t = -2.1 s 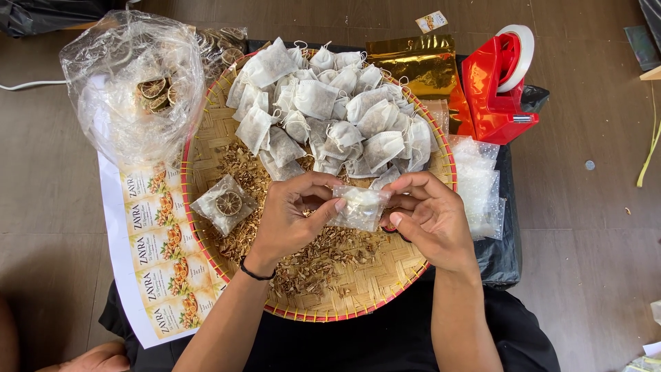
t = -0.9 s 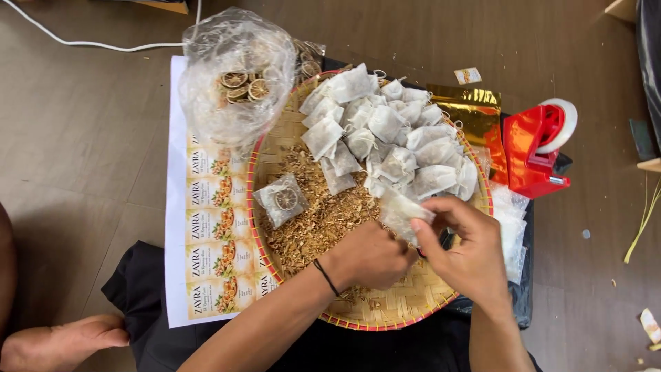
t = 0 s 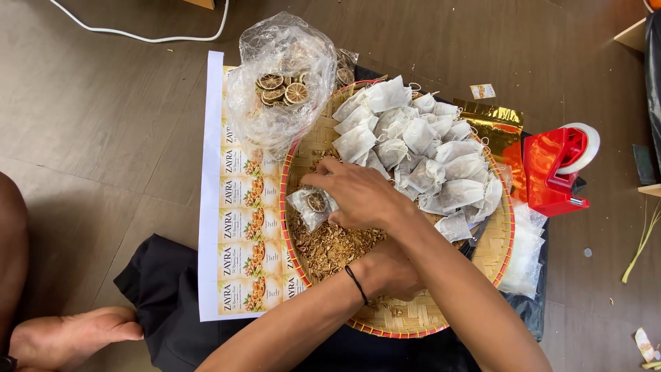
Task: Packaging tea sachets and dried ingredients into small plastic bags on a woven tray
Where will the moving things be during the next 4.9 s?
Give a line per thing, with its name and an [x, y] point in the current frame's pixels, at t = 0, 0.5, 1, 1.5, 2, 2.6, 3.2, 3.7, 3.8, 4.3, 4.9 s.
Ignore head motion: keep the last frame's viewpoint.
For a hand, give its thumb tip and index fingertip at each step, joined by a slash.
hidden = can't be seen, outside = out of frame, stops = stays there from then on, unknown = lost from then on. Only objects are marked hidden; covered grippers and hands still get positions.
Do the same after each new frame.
clear packet with tea sachet and citrus slice: [325, 178] [310, 168] [327, 171] stops
small clear dotted plastic bag: hidden hidden [526, 243] [526, 243] [526, 243] [523, 244] [537, 258] [480, 244] [455, 250] [454, 247] [447, 245]
left hand: [424, 270]/[427, 273] [427, 265]/[425, 264] [429, 264]/[418, 259] [444, 248]/[432, 240] [429, 225]/[428, 212] [431, 224]/[425, 212] [427, 220]/[422, 211] [442, 244]/[431, 213] [443, 255]/[438, 217] [446, 243]/[436, 234] [440, 233]/[436, 233]
right hand: [339, 213]/[304, 182] [322, 183]/[295, 174] [383, 212]/[377, 190] [536, 260]/[541, 254] [531, 266]/[531, 256] [523, 264]/[524, 262] [563, 263]/[566, 260] [492, 249]/[490, 245] [472, 255]/[465, 242] [476, 256]/[485, 239] [546, 252]/[550, 239]

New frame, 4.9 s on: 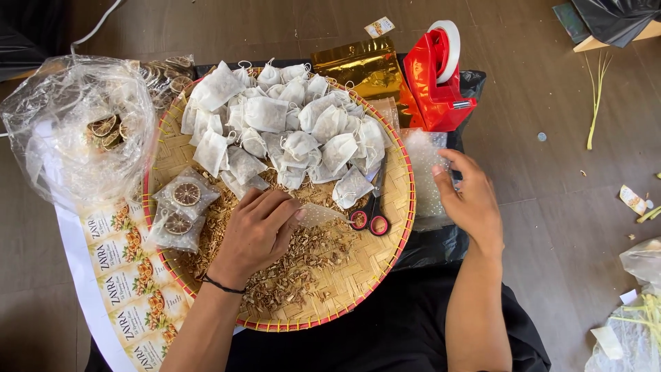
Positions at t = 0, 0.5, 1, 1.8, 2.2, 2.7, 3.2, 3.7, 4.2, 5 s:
small clear dotted plastic bag: [319, 215] [317, 212] [315, 211] [310, 206] [315, 208] [306, 217] [306, 202] [308, 202] [307, 195] [306, 201]
scissors with black and pink handles: [372, 211] [368, 209] [368, 208] [435, 175] [430, 186] stops
left hand: [299, 208]/[302, 208] [297, 207]/[298, 208] [296, 205]/[297, 209] [292, 201]/[290, 207] [295, 202]/[294, 209] [290, 201]/[285, 177] [283, 210]/[300, 185] [281, 208]/[300, 179] [284, 206]/[296, 187] [299, 226]/[287, 171]
right hand: [435, 171]/[439, 155] [371, 216]/[372, 192] [379, 219]/[374, 197] [450, 188]/[445, 178] [360, 214]/[360, 194] [318, 199]/[299, 187] [315, 187]/[308, 194] [321, 179]/[306, 187] [314, 188]/[314, 180] [314, 199]/[303, 202]

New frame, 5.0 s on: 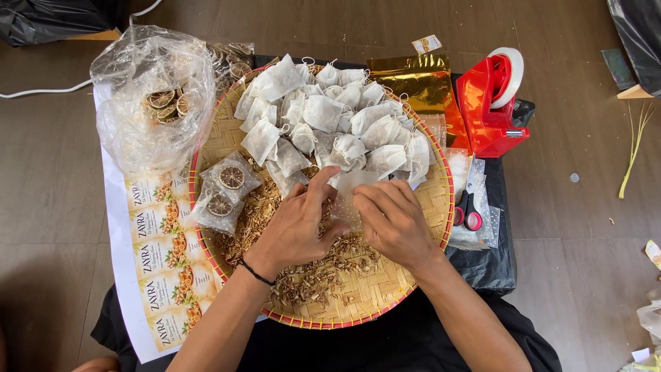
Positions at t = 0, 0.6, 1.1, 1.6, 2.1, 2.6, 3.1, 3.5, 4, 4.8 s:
small clear dotted plastic bag: [350, 199] [346, 196] [331, 208] [335, 201] [336, 201] [336, 200] [338, 205] stops
white tea sachet: [386, 159] [386, 159] [386, 159] [386, 159] [384, 162] [399, 169] [372, 206] [360, 204] [344, 211] [337, 208]
left hand: [336, 222]/[338, 167] [333, 208]/[337, 169] [321, 224]/[350, 181] [329, 219]/[342, 194] [326, 217]/[347, 194] [333, 215]/[349, 200] [335, 223]/[351, 204] [339, 224]/[353, 200] [338, 227]/[350, 207] [339, 220]/[353, 199]
right hand: [361, 198]/[350, 200] [350, 204]/[348, 201] [343, 221]/[333, 219] [350, 214]/[344, 206] [384, 168]/[399, 152] [405, 173]/[412, 168] [380, 209]/[394, 204] [368, 202]/[369, 203] [353, 208]/[337, 201] [363, 197]/[361, 192]

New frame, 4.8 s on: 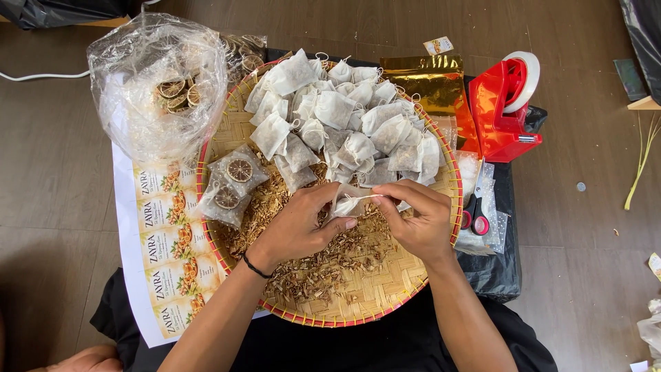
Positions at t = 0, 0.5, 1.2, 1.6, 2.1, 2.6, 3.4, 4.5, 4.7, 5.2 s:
small clear dotted plastic bag: [349, 204] [347, 210] [347, 210] [349, 211] [346, 210] [344, 218] [348, 213] [357, 205] stops
white tea sachet: [346, 207] [346, 214] [344, 217] [346, 216] [344, 214] [344, 219] [346, 215] [357, 208] stops
left hand: [348, 219]/[364, 198] [354, 229]/[368, 201] [351, 230]/[366, 199] [351, 229]/[366, 205] [345, 225]/[361, 200] [345, 231]/[358, 207] [342, 227]/[358, 204] [216, 143]/[232, 108] [181, 105]/[180, 100] [197, 117]/[197, 108]
right hand: [374, 196]/[372, 191] [370, 211]/[357, 208] [362, 219]/[347, 216] [363, 242]/[344, 216] [356, 231]/[341, 211] [355, 222]/[349, 221] [362, 229]/[346, 226] [370, 214]/[360, 209] stops

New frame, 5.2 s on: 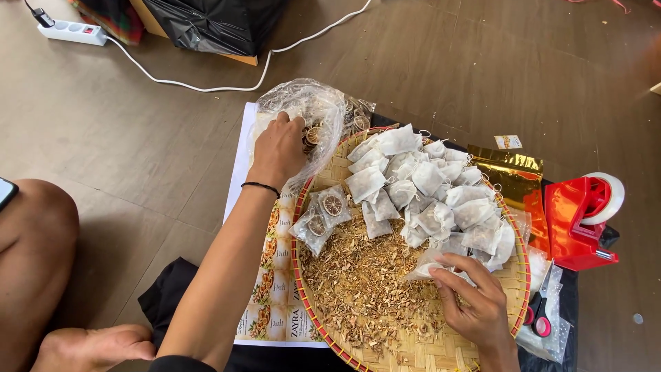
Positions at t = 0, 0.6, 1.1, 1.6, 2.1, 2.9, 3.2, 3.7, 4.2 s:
small clear dotted plastic bag: [428, 267] [426, 268] [426, 268] [427, 265] [430, 265] [432, 257] [436, 263] [441, 269] [441, 265]
white tea sachet: [427, 270] [425, 271] [425, 271] [426, 268] [428, 268] [431, 261] [435, 267] [437, 270] [439, 273]
dried citrus slice: hidden hidden hidden hidden [356, 148] [437, 240] [441, 245] [445, 254] [445, 259]
left hand: [293, 145]/[295, 137] [292, 151]/[304, 143] [283, 142]/[292, 133] [279, 128]/[290, 116] [350, 152]/[352, 133] [422, 238]/[439, 238] [430, 249]/[438, 257] [436, 258]/[439, 268] [428, 262]/[436, 256]
right hand: [438, 282]/[432, 271] [436, 282]/[432, 272] [436, 282]/[432, 274] [436, 280]/[431, 272] [434, 278]/[431, 270] [444, 265]/[438, 265] [442, 264]/[439, 264] [458, 268]/[443, 262] [456, 263]/[446, 264]

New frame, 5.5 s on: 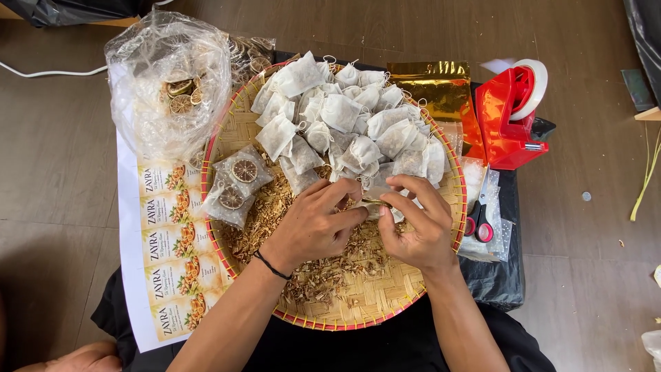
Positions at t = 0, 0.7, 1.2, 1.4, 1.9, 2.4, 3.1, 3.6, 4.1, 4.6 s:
small clear dotted plastic bag: [373, 203] [371, 200] [370, 200] [368, 202] [368, 204] [363, 207] [362, 207] [361, 210] [375, 209] [369, 224]
white tea sachet: [373, 212] hidden hidden hidden [365, 211] [362, 213] [362, 211] [368, 212] [374, 213] [369, 227]
left hand: [349, 212]/[362, 221] [358, 215]/[364, 216] [358, 221]/[363, 222] [356, 216]/[362, 216] [353, 216]/[367, 190] [355, 219]/[365, 183] [352, 216]/[365, 180] [354, 218]/[369, 176] [365, 220]/[370, 174] [352, 210]/[378, 203]
right hand: [386, 199]/[380, 199] [380, 199]/[373, 200] [377, 200]/[369, 205] [376, 205]/[367, 204] [379, 215]/[365, 202] [370, 220]/[363, 214] [371, 216]/[363, 207] [368, 218]/[362, 213] [377, 215]/[380, 189] [382, 211]/[380, 209]

